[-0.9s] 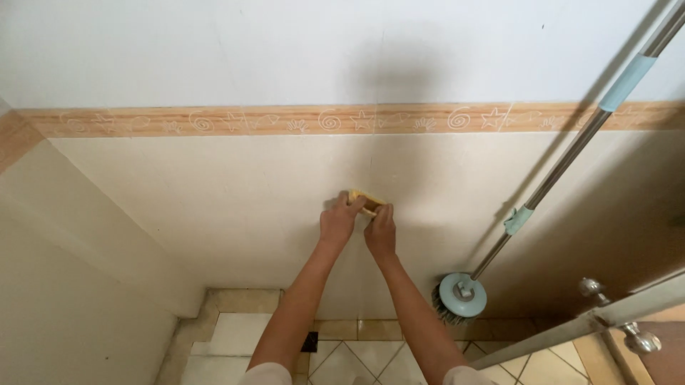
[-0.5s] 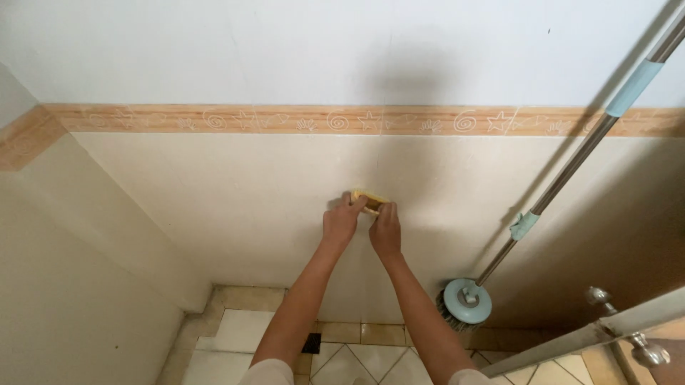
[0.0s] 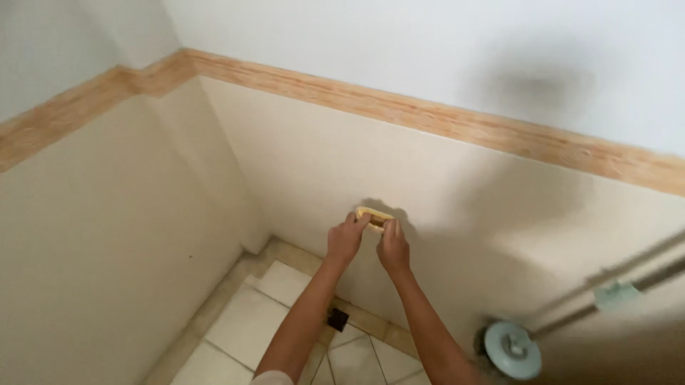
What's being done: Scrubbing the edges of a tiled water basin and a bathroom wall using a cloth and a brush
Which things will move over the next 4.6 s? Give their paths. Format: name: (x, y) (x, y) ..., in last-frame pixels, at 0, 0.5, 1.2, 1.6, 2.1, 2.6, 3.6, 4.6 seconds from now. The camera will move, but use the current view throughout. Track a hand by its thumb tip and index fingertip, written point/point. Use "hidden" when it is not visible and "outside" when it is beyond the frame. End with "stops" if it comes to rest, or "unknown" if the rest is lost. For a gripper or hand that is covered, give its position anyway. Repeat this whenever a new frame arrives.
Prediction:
yellow scrub brush: (376, 219) (251, 270) outside hidden hidden hidden hidden hidden
left hand: (357, 226)/(366, 223) (235, 286)/(241, 281) outside unknown
right hand: (387, 234)/(383, 231) (268, 274)/(266, 271) outside outside unknown

